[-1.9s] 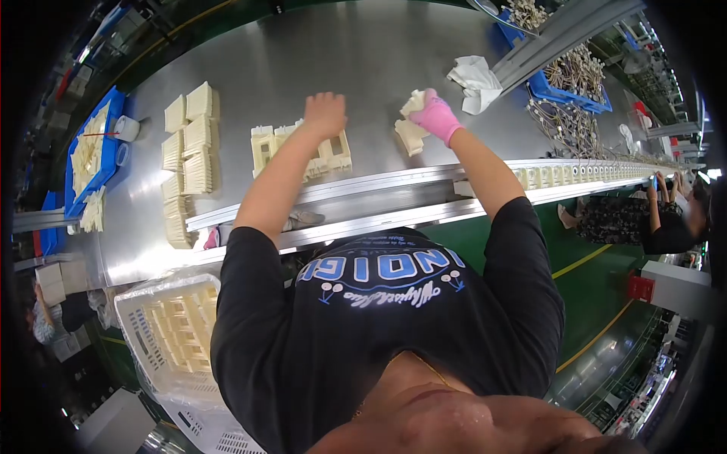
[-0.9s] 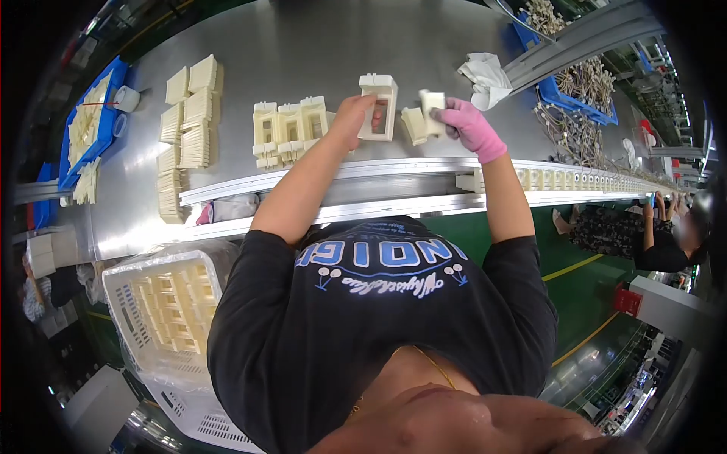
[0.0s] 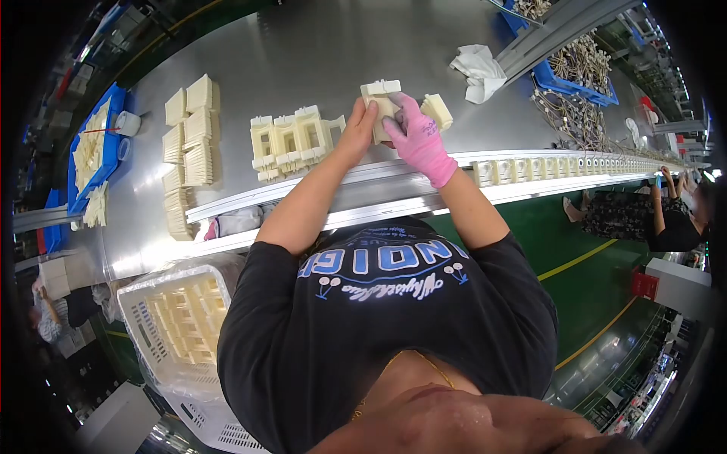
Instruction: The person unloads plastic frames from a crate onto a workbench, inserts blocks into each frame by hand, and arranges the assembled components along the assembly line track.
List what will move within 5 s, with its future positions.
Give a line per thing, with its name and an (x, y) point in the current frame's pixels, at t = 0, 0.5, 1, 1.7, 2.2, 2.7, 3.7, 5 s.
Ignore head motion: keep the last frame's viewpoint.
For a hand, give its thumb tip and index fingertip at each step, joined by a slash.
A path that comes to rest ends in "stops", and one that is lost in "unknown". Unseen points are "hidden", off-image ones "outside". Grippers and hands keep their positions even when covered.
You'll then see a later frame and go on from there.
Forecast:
cream plastic frame: (382, 107) (405, 147) (457, 176) stops
cream plastic frame: (334, 133) (334, 133) (339, 143) (360, 114) (376, 112) (377, 107) (404, 180) (436, 179)
cream plastic insert block: (384, 112) (408, 143) (462, 174) (453, 178) (453, 178) hidden hidden hidden
cream plastic insert block: hidden hidden (440, 109) (428, 108) (389, 123) (385, 117) (404, 180) (436, 179)
left hand: (375, 101)/(381, 100) (410, 147)/(414, 150) (351, 134)/(356, 134) (356, 102)/(362, 110) (372, 110)/(371, 110) (365, 104)/(376, 102) (360, 136)/(374, 127) (379, 111)/(384, 110)
right hand: (388, 124)/(392, 99) (427, 145)/(412, 109) (457, 169)/(464, 151) (435, 117)/(440, 100) (394, 123)/(394, 121) (388, 121)/(394, 105) (407, 171)/(408, 160) (393, 124)/(401, 114)

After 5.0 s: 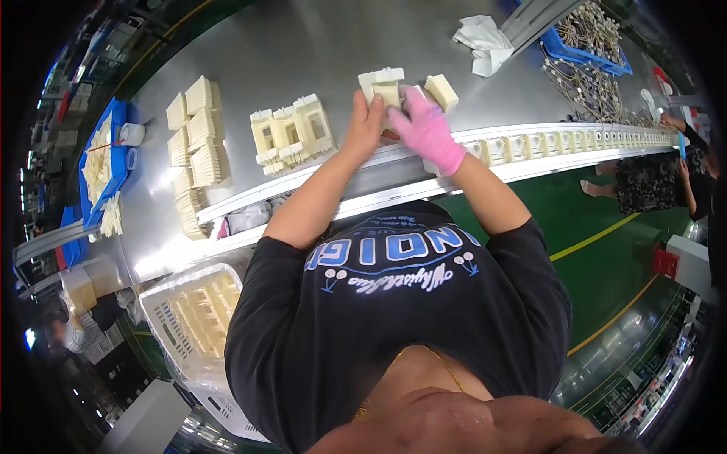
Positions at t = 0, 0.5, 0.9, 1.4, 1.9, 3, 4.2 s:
cream plastic frame: (382, 95) (378, 89) (389, 104) (398, 155) (424, 166) stops
cream plastic frame: (311, 123) (311, 123) (311, 123) (316, 122) (335, 86) (368, 88) (380, 173)
cream plastic insert block: (386, 96) (383, 96) (389, 107) (398, 155) (424, 166) stops
cream plastic insert block: hidden hidden hidden hidden (415, 94) (374, 94) (378, 173)
left hand: (377, 93)/(383, 92) (371, 92)/(377, 83) (394, 109)/(399, 100) (328, 105)/(327, 86) (322, 75)/(325, 58) (360, 89)/(366, 80) (343, 121)/(347, 114)
right hand: (393, 106)/(401, 94) (389, 112)/(392, 79) (418, 98)/(415, 61) (395, 158)/(402, 137) (412, 101)/(417, 88) (380, 106)/(386, 78) (375, 163)/(380, 147)

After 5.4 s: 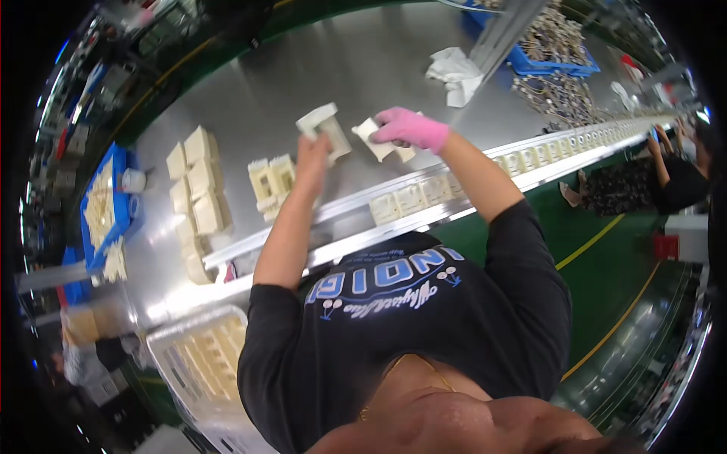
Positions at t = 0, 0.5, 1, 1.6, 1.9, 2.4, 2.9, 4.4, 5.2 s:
cream plastic frame: (325, 133) (339, 131) (346, 149) (342, 219) (363, 217) stops
cream plastic frame: (282, 178) (282, 178) (282, 178) (282, 178) (294, 186) (305, 130) (340, 138) (335, 224) (341, 224)
cream plastic insert block: (373, 137) (346, 141) (347, 150) (355, 195) (359, 217) stops
cream plastic insert block: hidden hidden hidden (401, 143) (401, 143) (381, 145) (352, 148) (327, 224) (331, 227)
cream plastic insert block: hidden hidden hidden hidden hidden hidden hidden (380, 152) (394, 137)
left hand: (322, 130)/(324, 131) (330, 137)/(338, 129) (347, 146)/(354, 139) (291, 170)/(304, 154) (293, 188)/(303, 181) (298, 134)/(298, 121) (334, 139)/(336, 138) (316, 196)/(323, 184) (271, 166)/(272, 155)
right hand: (376, 138)/(379, 137) (352, 148)/(354, 121) (363, 149)/(355, 123) (335, 220)/(340, 198) (346, 182)/(350, 164) (396, 158)/(389, 147) (356, 146)/(363, 149) (320, 211)/(321, 201) (393, 152)/(394, 132)

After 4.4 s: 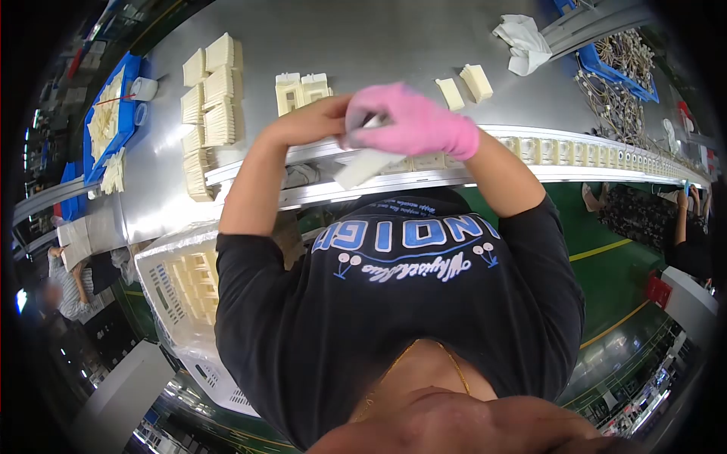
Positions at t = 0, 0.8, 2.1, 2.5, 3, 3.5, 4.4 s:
cream plastic frame: (315, 89) (299, 100) (370, 58) (382, 73) (326, 178) (320, 171) hidden
cream plastic frame: hidden hidden (283, 100) (283, 100) (283, 100) (283, 100) (313, 94)
cream plastic insert block: (450, 93) (445, 83) (377, 68) (384, 77) (333, 173) hidden hidden
left hand: (355, 123)/(364, 110) (303, 82)/(306, 70) (364, 64)/(371, 57) (381, 71)/(386, 64) (302, 127)/(307, 119) (303, 164)/(309, 139) (325, 97)/(336, 83)
right hand: (362, 142)/(363, 129) (441, 97)/(447, 77) (385, 77)/(390, 50) (405, 82)/(395, 51) (317, 150)/(325, 138) (314, 168)/(319, 150) (333, 204)/(332, 190)

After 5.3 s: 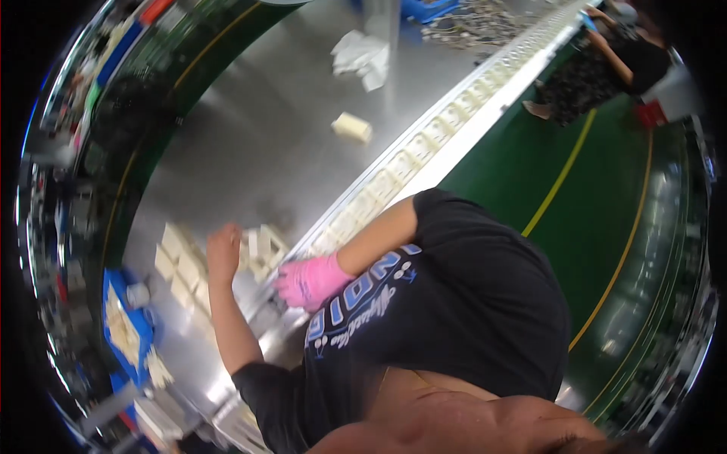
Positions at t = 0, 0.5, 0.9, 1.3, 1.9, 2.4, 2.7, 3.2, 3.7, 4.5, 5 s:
cream plastic frame: (236, 250) (242, 195) (245, 210) (245, 211) (245, 210) (245, 213) (247, 211) (252, 208) (254, 206) (278, 192) (277, 190)
cream plastic insert block: (351, 127) (351, 127) (351, 127) (351, 127) (351, 127) (351, 127) (351, 127) (351, 127) (351, 127) (341, 131) (299, 181)
left hand: (237, 233)/(235, 234) (246, 210)/(240, 196) (243, 209)/(246, 207) (243, 209)/(248, 206) (242, 210)/(247, 209) (241, 210)/(245, 210) (241, 208)/(245, 209) (244, 206)/(250, 207) (251, 206)/(255, 207) (278, 185)/(277, 183) (274, 187)/(281, 182)
right hand: (311, 306)/(301, 297) (303, 307)/(298, 301) (305, 304)/(299, 298) (307, 305)/(300, 299) (306, 304)/(301, 298) (304, 302)/(298, 297) (317, 290)/(310, 284) (385, 217)/(382, 209) (466, 109)/(470, 106) (341, 135)/(337, 120) (295, 181)/(302, 175)

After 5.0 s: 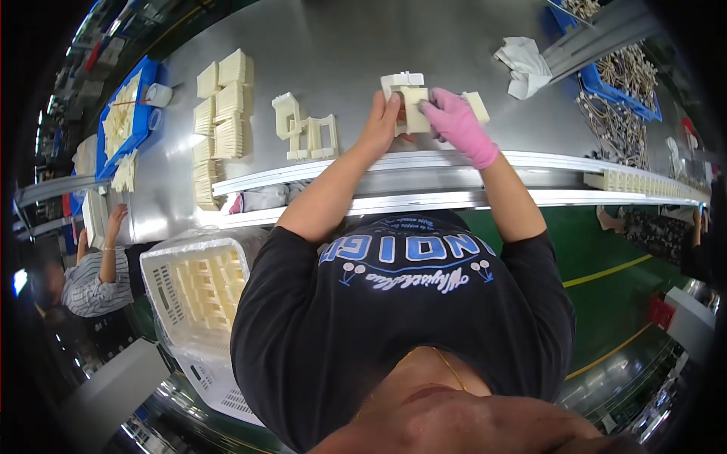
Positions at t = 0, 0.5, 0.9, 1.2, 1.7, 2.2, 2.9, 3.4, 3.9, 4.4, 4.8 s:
cream plastic frame: (402, 100) (402, 98) (416, 118) (516, 169) (583, 180) (583, 180) (583, 180) (583, 180) hidden hidden hidden
cream plastic frame: (323, 136) (323, 136) (323, 136) (323, 136) (370, 116) (400, 98) (404, 89) (411, 104) (504, 176) hidden hidden
cream plastic frame: (286, 116) (286, 116) (286, 116) (286, 116) (286, 116) (286, 116) (286, 116) (286, 116) (286, 114) (289, 90) (353, 71)
cream plastic insert block: (476, 107) (476, 107) (476, 107) (476, 107) (467, 105) (438, 114) (411, 99) (408, 106) (499, 176) hidden hidden
cream plastic insert block: hidden hidden hidden hidden hidden hidden (472, 108) (472, 108) (472, 108) (464, 109) (458, 92)
left hand: (395, 94)/(399, 96) (394, 95)/(402, 91) (426, 117)/(431, 115) (372, 123)/(383, 117) (355, 114)/(364, 101) (396, 94)/(393, 91) (395, 90)/(404, 86) (412, 99)/(414, 96) (309, 82)/(295, 78) (276, 98)/(274, 94) (345, 72)/(343, 67)
right hand: (421, 107)/(426, 108) (410, 114)/(414, 89) (435, 121)/(439, 72) (505, 161)/(514, 149) (473, 109)/(478, 93) (445, 109)/(445, 111) (414, 111)/(426, 82) (422, 115)/(423, 83) (512, 156)/(519, 149) (471, 112)/(475, 93) (462, 100)/(465, 91)

